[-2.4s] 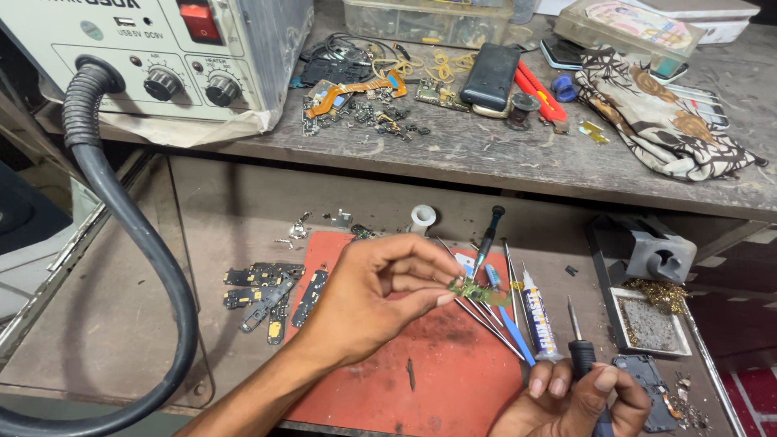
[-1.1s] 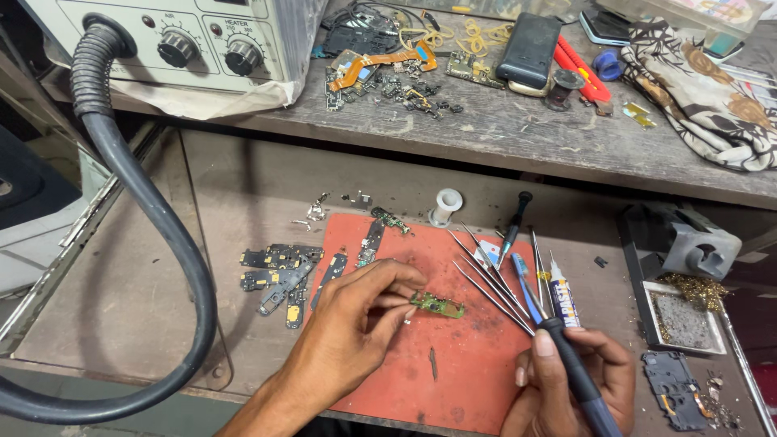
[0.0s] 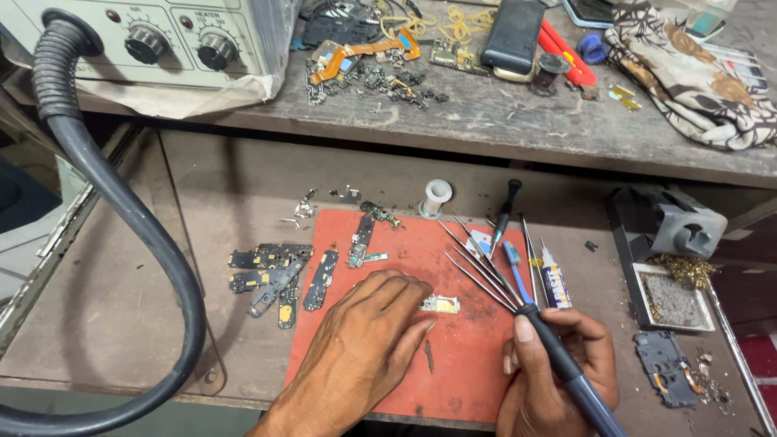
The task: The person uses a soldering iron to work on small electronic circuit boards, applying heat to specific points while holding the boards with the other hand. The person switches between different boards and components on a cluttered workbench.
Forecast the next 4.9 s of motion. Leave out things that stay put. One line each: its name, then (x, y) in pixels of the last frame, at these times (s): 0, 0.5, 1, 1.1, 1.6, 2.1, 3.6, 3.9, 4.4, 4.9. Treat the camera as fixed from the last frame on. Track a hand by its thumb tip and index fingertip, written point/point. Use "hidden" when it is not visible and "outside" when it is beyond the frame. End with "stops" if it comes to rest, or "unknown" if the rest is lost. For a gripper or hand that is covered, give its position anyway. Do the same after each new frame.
blue and black soldering iron: (562, 362) (560, 357) (565, 348) (566, 343) (554, 356) (549, 349) (545, 340) (543, 340) (545, 339) (540, 352)
left hand: (427, 327)/(426, 295) (425, 324)/(425, 300) (401, 318)/(419, 280) (407, 317)/(419, 287) (415, 315)/(418, 297) (413, 314)/(416, 297) (400, 317)/(414, 297) (406, 314)/(410, 298) (416, 311)/(415, 298) (407, 310)/(415, 292)
right hand: (523, 324)/(550, 317) (519, 321)/(542, 310) (523, 312)/(532, 300) (528, 311)/(531, 296) (506, 329)/(516, 316) (492, 332)/(506, 317) (493, 324)/(505, 315) (491, 327)/(503, 316) (500, 320)/(506, 312) (494, 331)/(501, 321)

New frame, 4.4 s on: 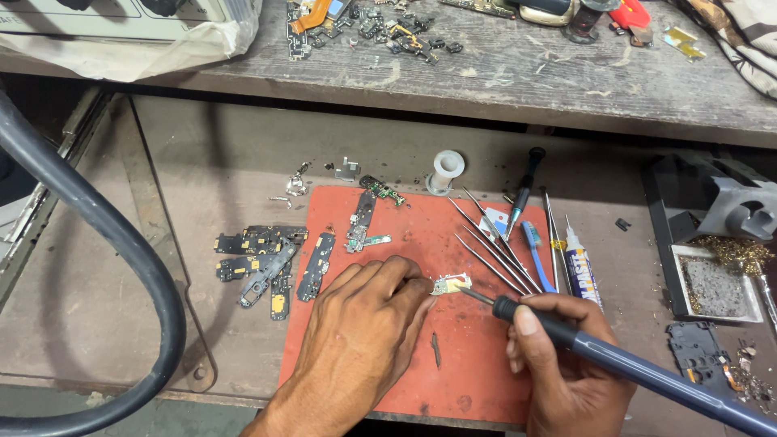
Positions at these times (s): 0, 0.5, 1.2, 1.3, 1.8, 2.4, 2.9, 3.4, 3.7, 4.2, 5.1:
blue and black soldering iron: (572, 339) (564, 350) (566, 344) (566, 347) (558, 352) (547, 349) stops
right hand: (520, 314)/(527, 305) (512, 324)/(521, 313) (514, 317)/(524, 312) (513, 322)/(524, 312) (507, 326)/(525, 322) (498, 327)/(517, 321) stops

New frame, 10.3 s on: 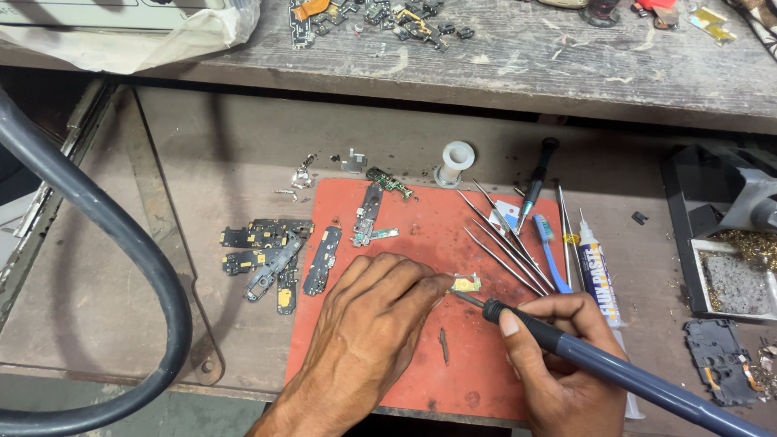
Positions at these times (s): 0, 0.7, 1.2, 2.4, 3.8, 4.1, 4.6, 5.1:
left hand: (428, 306)/(445, 278) (431, 302)/(436, 282) (442, 312)/(444, 290) (431, 298)/(424, 271) (433, 297)/(422, 274) (433, 295)/(423, 278) stops

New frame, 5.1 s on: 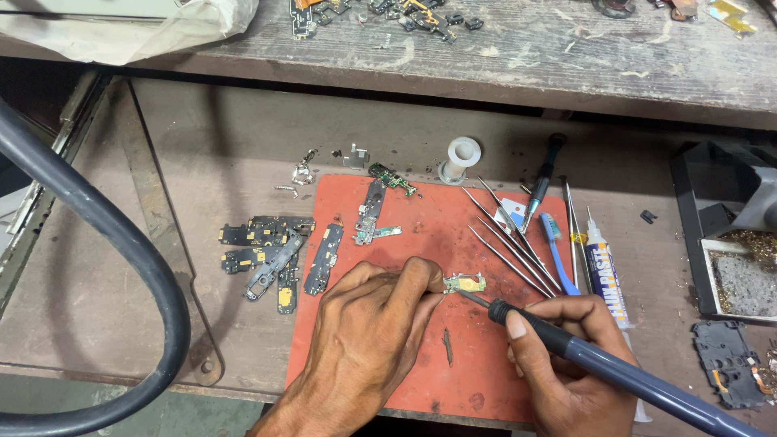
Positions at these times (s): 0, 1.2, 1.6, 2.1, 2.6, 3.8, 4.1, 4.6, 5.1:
blue and black soldering iron: (568, 346) (570, 331) (568, 335) (569, 344) (566, 346) (581, 360) (576, 391) (583, 408) (622, 417)
right hand: (515, 324)/(532, 316) (516, 298)/(531, 325) (513, 305)/(532, 324) (515, 312)/(531, 321) (508, 315)/(531, 315) (530, 322)/(552, 322) (533, 349)/(564, 344) (544, 381)/(566, 361) (576, 386)/(587, 372)

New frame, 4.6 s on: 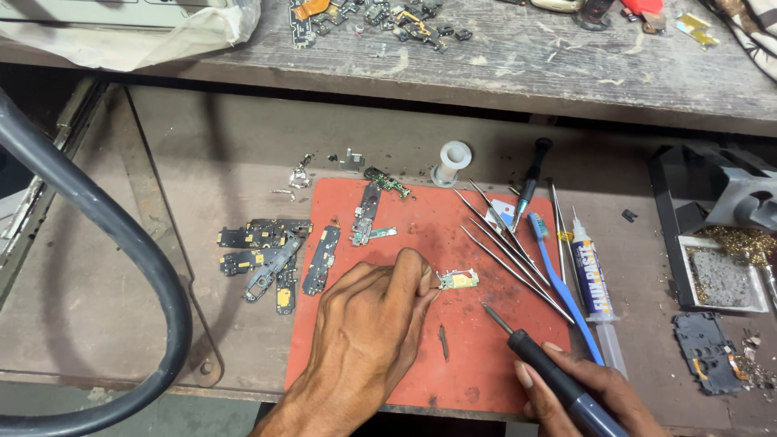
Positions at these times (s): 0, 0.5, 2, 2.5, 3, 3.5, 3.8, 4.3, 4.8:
blue and black soldering iron: (572, 396) (608, 402) (599, 389) (575, 394) (612, 387) (635, 345) (646, 341) (652, 343) (662, 343)
right hand: (534, 372)/(554, 352) (564, 374)/(574, 362) (561, 356)/(569, 336) (545, 374)/(564, 345) (574, 356)/(587, 353) (612, 320)/(598, 339) (618, 315)/(603, 333) (635, 307)/(613, 334) (641, 312)/(626, 339)

